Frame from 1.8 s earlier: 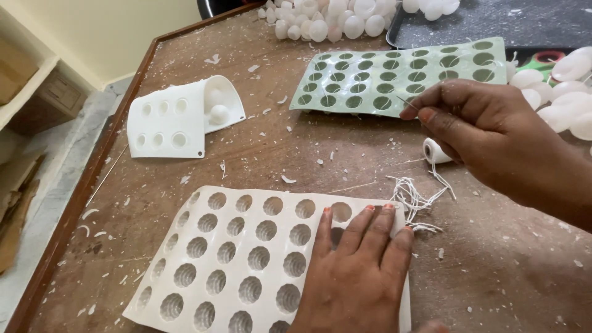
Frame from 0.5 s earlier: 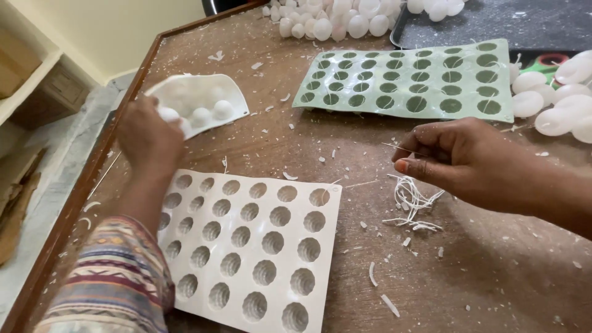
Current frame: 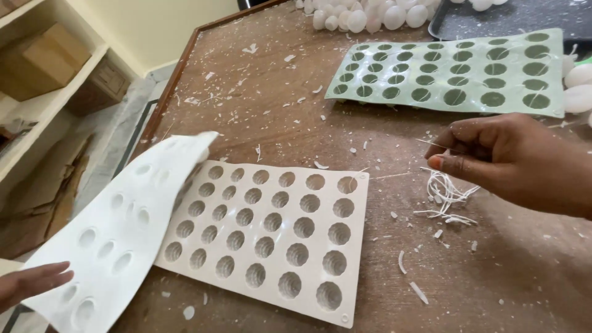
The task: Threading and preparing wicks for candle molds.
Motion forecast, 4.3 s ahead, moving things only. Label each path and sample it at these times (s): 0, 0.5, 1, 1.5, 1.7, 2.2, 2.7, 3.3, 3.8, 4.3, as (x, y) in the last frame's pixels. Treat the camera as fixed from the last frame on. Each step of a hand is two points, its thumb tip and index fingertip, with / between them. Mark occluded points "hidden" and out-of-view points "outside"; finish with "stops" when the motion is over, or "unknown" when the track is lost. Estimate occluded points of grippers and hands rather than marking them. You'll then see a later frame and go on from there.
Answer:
white silicone sphere mold: (116, 222) (134, 203) stops
long metal needle: (433, 144) (420, 168) (426, 180) (424, 178) (425, 210) (380, 185) (388, 186) (398, 187) (383, 169) (379, 213)
short white wick piece: hidden hidden hidden hidden hidden hidden (414, 202) (392, 203) (406, 189) (406, 186)
left hand: (39, 299)/(62, 266) (284, 300)/(296, 236) (410, 201)/(419, 179) (436, 217)/(440, 208) (427, 207)/(428, 201) (378, 179)/(371, 144) (405, 210)/(403, 195) (402, 206)/(404, 205) (389, 186)/(388, 189) (389, 188)/(395, 188)
right hand: (442, 171)/(442, 169) (438, 178)/(418, 173) (437, 143)/(434, 162) (425, 172)/(428, 188) (426, 189)/(421, 202) (420, 211)/(423, 208) (422, 198)/(411, 180) (420, 202)/(398, 172) (450, 177)/(431, 163) (414, 193)/(414, 193)

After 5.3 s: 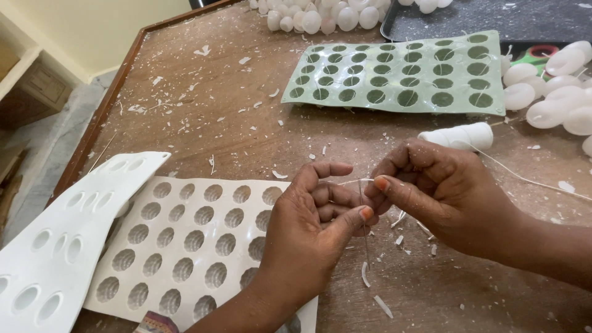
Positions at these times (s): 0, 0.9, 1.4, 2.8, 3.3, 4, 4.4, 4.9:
long metal needle: (364, 222) (359, 228) (357, 224) (366, 229) (365, 228) (365, 232) (365, 226) (346, 211)
short white wick piece: (393, 196) (367, 196) (376, 190) (369, 189) (369, 195) (371, 199) (384, 208) hidden
left hand: (364, 212)/(350, 174) (360, 200)/(366, 197) (356, 199)/(365, 197) (363, 210)/(352, 185) (363, 212)/(353, 186) (367, 214)/(354, 185) (368, 211)/(357, 186) (347, 197)/(355, 191)
right hand: (387, 190)/(378, 186) (381, 207)/(376, 197) (383, 199)/(384, 195) (377, 198)/(371, 197) (375, 198)/(374, 192) (374, 200)/(375, 193) (385, 195)/(369, 171) (386, 231)/(377, 226)

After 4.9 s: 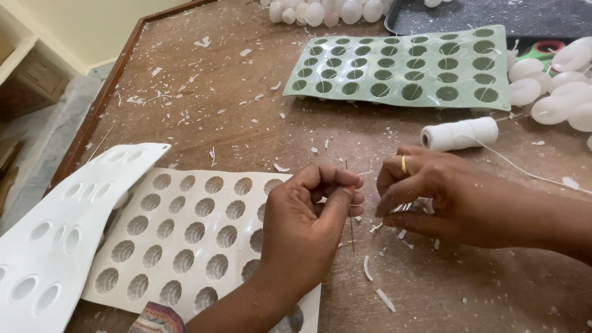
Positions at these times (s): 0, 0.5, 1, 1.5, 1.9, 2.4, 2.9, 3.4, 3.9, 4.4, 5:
long metal needle: (350, 205) (351, 206) (352, 206) (353, 206) (364, 217) stops
short white wick piece: hidden (376, 197) (374, 197) (375, 181) (373, 176) (371, 179) stops
left hand: (350, 191)/(359, 185) (361, 202)/(368, 194) (360, 197)/(363, 206) (362, 197)/(372, 196) (368, 206)/(358, 195) (367, 207)/(357, 191) stops
right hand: (388, 226)/(380, 221) (385, 204)/(383, 194) (374, 217)/(366, 191) (385, 190)/(380, 188) (384, 186)/(376, 184) (377, 192)/(372, 187) (376, 189)/(375, 186) (380, 191)/(372, 191) stops

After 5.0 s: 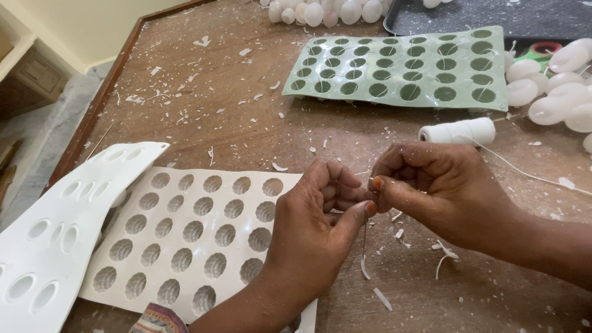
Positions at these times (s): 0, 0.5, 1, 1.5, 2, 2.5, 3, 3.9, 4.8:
long metal needle: (366, 218) (366, 214) (367, 221) (361, 233) (364, 223) (367, 213) (370, 214) (370, 216) (371, 221)
short white wick piece: (373, 180) (373, 186) (389, 202) (374, 196) (373, 194) (380, 178) (379, 177) (378, 179) (377, 195)
left hand: (367, 206)/(359, 189) (368, 204)/(360, 187) (370, 203)/(363, 192) (372, 206)/(374, 202) (367, 192)/(358, 220) (369, 203)/(375, 194) (370, 205)/(358, 184) (369, 205)/(359, 182) (374, 206)/(360, 185)
right hand: (382, 188)/(373, 189) (387, 189)/(375, 186) (389, 196)/(376, 193) (377, 205)/(378, 193) (385, 205)/(379, 202) (391, 186)/(385, 184) (386, 192)/(385, 182) (381, 193)/(381, 180) (393, 176)/(372, 174)

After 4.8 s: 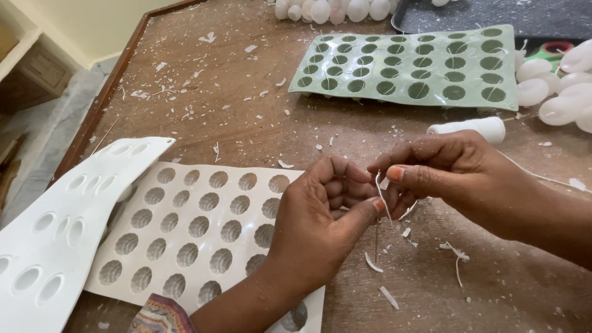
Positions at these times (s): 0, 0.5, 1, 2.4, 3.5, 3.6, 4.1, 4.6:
beige silicone pinecone mold: (213, 234) (213, 234) (213, 234) (213, 234) (211, 227) (210, 226) (212, 215) (206, 206)
long metal needle: (377, 219) (377, 221) (376, 220) (374, 206) (370, 160) (369, 157) (354, 194) (356, 199)
short white wick piece: (382, 194) (383, 196) (382, 194) (400, 188) (400, 189) (399, 185) (390, 208) (397, 217)
left hand: (380, 204)/(366, 183) (381, 209)/(367, 190) (384, 207)/(369, 186) (333, 175)/(326, 166) (322, 199)/(308, 184) (319, 197)/(317, 177) (313, 197)/(317, 188) (313, 189)/(322, 173)
right hand: (399, 175)/(377, 173) (395, 180)/(381, 185) (405, 169)/(382, 162) (403, 181)/(401, 185) (410, 186)/(408, 181) (408, 185)/(398, 179) (392, 218)/(382, 211) (405, 221)/(391, 212)

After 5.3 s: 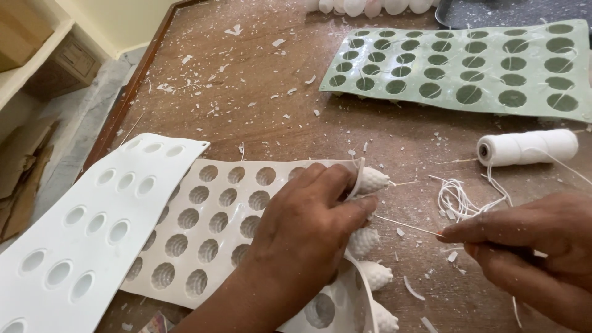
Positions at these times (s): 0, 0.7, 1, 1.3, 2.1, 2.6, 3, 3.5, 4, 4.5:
beige silicone pinecone mold: (235, 233) (254, 245) (251, 245) (246, 245) (247, 257) stops
long metal needle: (409, 226) (406, 238) (400, 244) (399, 247) (386, 227) (379, 214) (396, 206) (429, 189) (416, 211) (403, 232)
short white wick piece: (453, 242) (425, 268) (412, 280) (409, 273) hidden hidden hidden hidden hidden hidden
left hand: (362, 211)/(372, 203) (383, 245)/(385, 236) (376, 246)/(384, 228) (381, 243)/(382, 227) (370, 234)/(397, 196) (398, 234)/(411, 177) (406, 270)/(387, 211) (406, 278)/(386, 217) stops
right hand: (479, 251)/(453, 237) (428, 261)/(406, 249) (417, 261)/(414, 261) (414, 268)/(410, 269) (427, 245)/(409, 231) (384, 241)/(385, 235) (402, 221)/(415, 217) (433, 175)/(433, 178) (402, 236)/(399, 219) (402, 229)/(410, 228)

